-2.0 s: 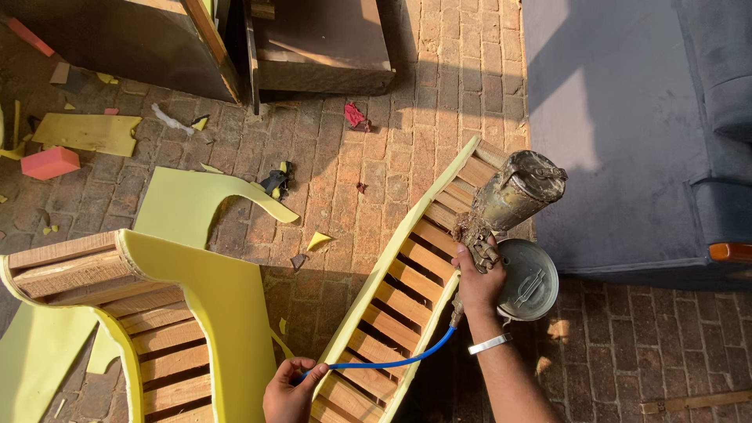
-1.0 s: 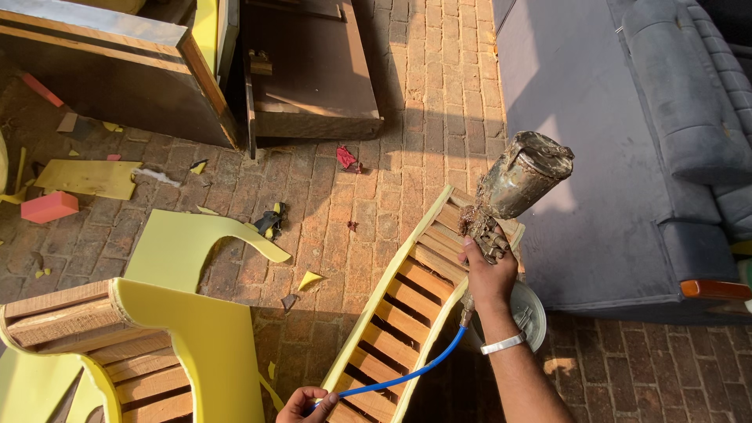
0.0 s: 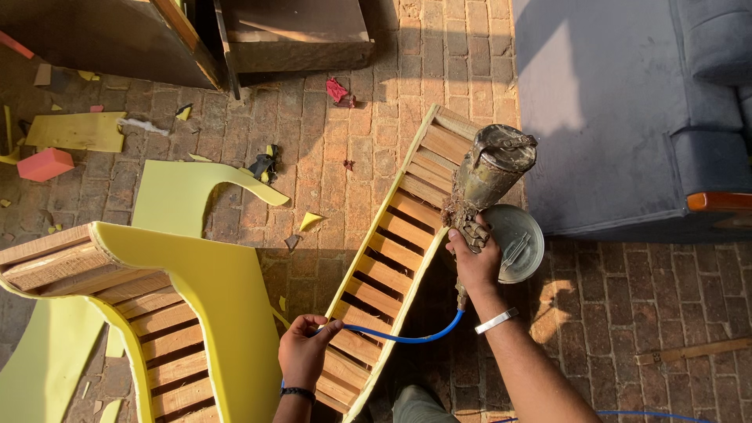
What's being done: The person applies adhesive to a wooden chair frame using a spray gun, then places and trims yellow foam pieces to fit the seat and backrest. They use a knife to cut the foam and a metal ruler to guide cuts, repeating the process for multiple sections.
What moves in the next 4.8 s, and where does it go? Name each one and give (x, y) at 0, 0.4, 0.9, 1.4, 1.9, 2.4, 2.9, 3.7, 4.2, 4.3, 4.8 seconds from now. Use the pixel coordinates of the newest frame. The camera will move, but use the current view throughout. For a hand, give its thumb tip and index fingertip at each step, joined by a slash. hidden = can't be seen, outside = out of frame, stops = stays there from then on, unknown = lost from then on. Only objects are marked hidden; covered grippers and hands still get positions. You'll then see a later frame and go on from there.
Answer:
metal spray gun with cup: (484, 188) (517, 210) (522, 214) (543, 200) (573, 164) (548, 114) (519, 123) (534, 189) (536, 197) (530, 199) (552, 201)
blue air hose: (399, 338) (414, 338) (420, 342) (424, 335) (433, 321) (438, 306) (433, 315) (440, 347) stops
left hand: (339, 323)/(327, 325) (361, 295)/(349, 291) (365, 303)/(351, 297) (361, 300)/(350, 295) (363, 296)/(354, 292) (366, 296)/(357, 294) (365, 302)/(355, 300) (377, 322)/(361, 314) (374, 323)/(359, 315) stops
right hand: (453, 233)/(469, 214) (476, 246)/(487, 235) (480, 250)/(501, 235) (493, 240)/(510, 224) (510, 211)/(519, 201) (498, 175)/(505, 160) (478, 185)/(484, 168) (495, 235)/(506, 218) (497, 237)/(519, 221) (492, 243)/(509, 225) (502, 239)/(509, 229)

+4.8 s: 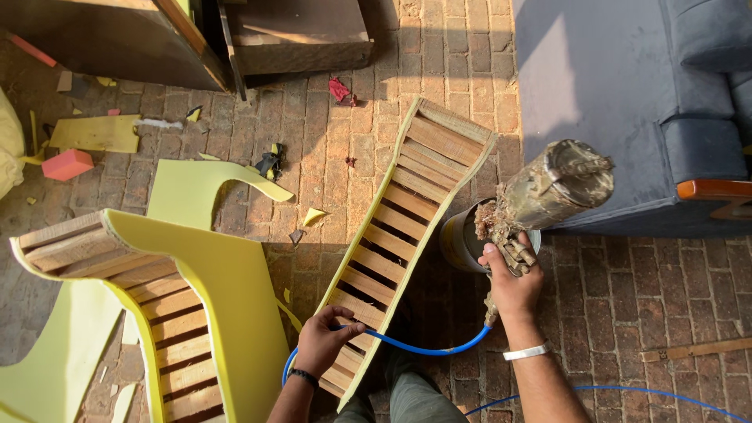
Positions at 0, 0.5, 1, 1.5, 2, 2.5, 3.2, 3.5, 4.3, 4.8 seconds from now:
metal spray gun with cup: (535, 207) (440, 209) (218, 320) (148, 316) (151, 306) (163, 311) stops
blue air hose: (425, 351) (414, 385) outside outside (260, 421) outside outside stops
left hand: (363, 330)/(350, 322) (353, 390)/(337, 374) outside outside outside outside outside outside outside outside
right hand: (489, 244)/(497, 234) (428, 251)/(427, 233) (254, 344)/(248, 328) (185, 327)/(193, 321) (189, 317)/(203, 303) (283, 420)/(275, 407) (306, 421)/(294, 408) outside outside outside

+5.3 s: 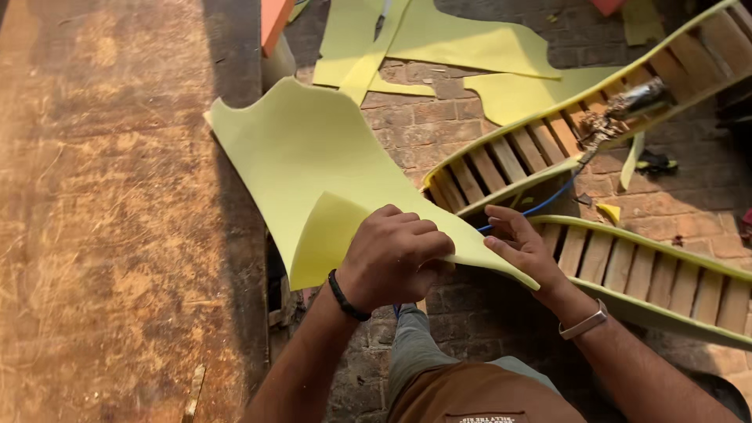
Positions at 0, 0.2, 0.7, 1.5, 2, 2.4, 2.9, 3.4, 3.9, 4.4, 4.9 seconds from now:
yellow foam sheet: (335, 182) (637, 267) outside outside outside outside outside outside outside outside outside
left hand: (442, 267)/(439, 257) (642, 321)/(636, 292) outside (742, 346)/(733, 347) (708, 296)/(708, 300) (717, 310)/(713, 313) (706, 308)/(708, 313) (720, 305)/(715, 309) outside outside outside
right hand: (492, 238)/(490, 214) (681, 321)/(605, 278) outside outside outside outside outside outside outside outside outside

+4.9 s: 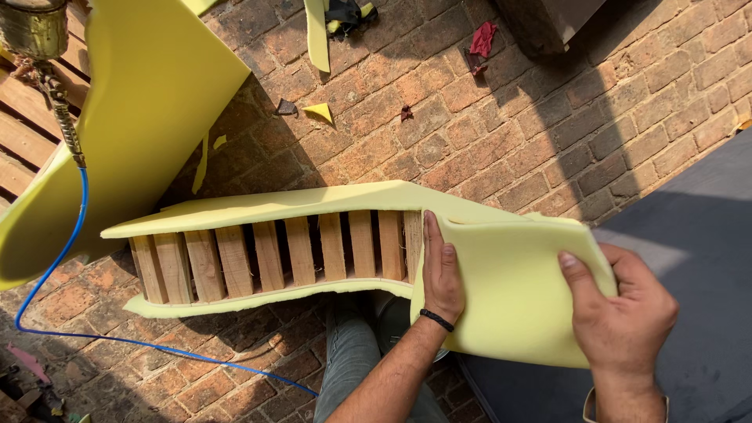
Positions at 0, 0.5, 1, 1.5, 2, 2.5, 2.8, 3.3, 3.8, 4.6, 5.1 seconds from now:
yellow foam sheet: (511, 291) (509, 290) (506, 290) (499, 299) (479, 288) (460, 278) (443, 284) (455, 301) (434, 355) (444, 338) (442, 336)
left hand: (447, 245)/(429, 214) (464, 248)/(439, 210) (470, 248)/(433, 212) (519, 267)/(524, 230) (410, 288)/(386, 269) (403, 295)/(405, 303) (412, 296)/(415, 300) (408, 310)/(407, 305) (435, 295)/(410, 256) (427, 251)/(410, 205) (456, 219)/(440, 178)
right hand: (566, 252)/(580, 247) (582, 290)/(586, 282) (573, 251)/(580, 249) (553, 249)/(581, 240) (436, 293)/(438, 239) (403, 324)/(396, 283) (393, 323)/(390, 283) (395, 320)/(384, 279) (447, 297)/(492, 239) (448, 286)/(488, 230) (450, 290)/(480, 232)

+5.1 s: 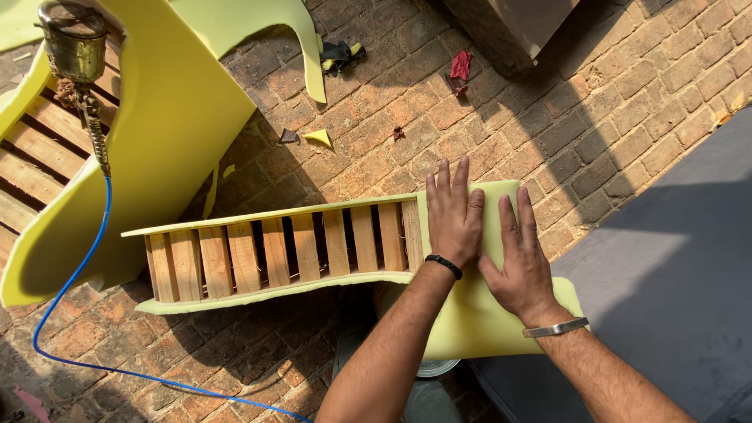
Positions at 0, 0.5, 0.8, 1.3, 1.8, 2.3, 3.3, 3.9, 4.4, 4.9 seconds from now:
yellow foam sheet: (484, 270) (486, 278) (520, 294) (517, 314) hidden hidden (418, 282) (418, 282) (456, 265) (487, 234)
left hand: (479, 192)/(461, 161) (451, 271)/(433, 246) (455, 324)/(442, 297) outside outside outside outside outside/(264, 396) (398, 303)/(396, 295) (415, 287)/(410, 286)
right hand: (479, 253)/(505, 192) (475, 244)/(508, 185) (472, 256)/(470, 213) (474, 294)/(462, 274) outside outside outside outside (473, 386)/(469, 364) (450, 290)/(458, 286)

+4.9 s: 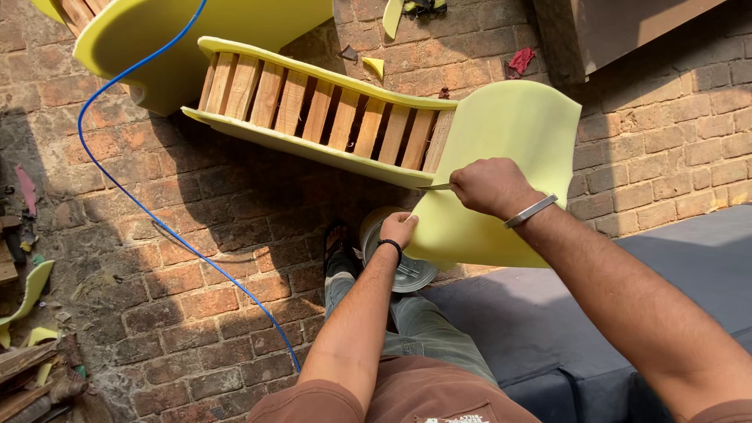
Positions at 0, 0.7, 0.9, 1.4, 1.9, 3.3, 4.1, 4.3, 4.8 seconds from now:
yellow foam sheet: (503, 170) (521, 157) (524, 153) (532, 153) stops
yellow foam offcut: hidden (470, 244) (460, 242) (427, 239) (512, 220) (695, 131) (460, 21) (411, 73) (386, 133)
long metal ruler blade: (439, 187) (545, 198) (562, 208) (617, 235) outside outside outside outside outside
left hand: (417, 217)/(412, 218) (410, 228)/(408, 228) (408, 228)/(407, 228) (401, 233)/(403, 232) (487, 227)/(489, 222) (674, 137)/(679, 120) (427, 109)/(415, 107) (394, 158)/(384, 160) (411, 186)/(403, 197)
right hand: (455, 186)/(462, 190) (576, 214)/(575, 205) (575, 220)/(573, 213) (576, 224)/(574, 220) (647, 265)/(649, 255) (720, 115)/(711, 112) (624, 58)/(618, 58) (608, 64)/(604, 65) (603, 67)/(604, 71)

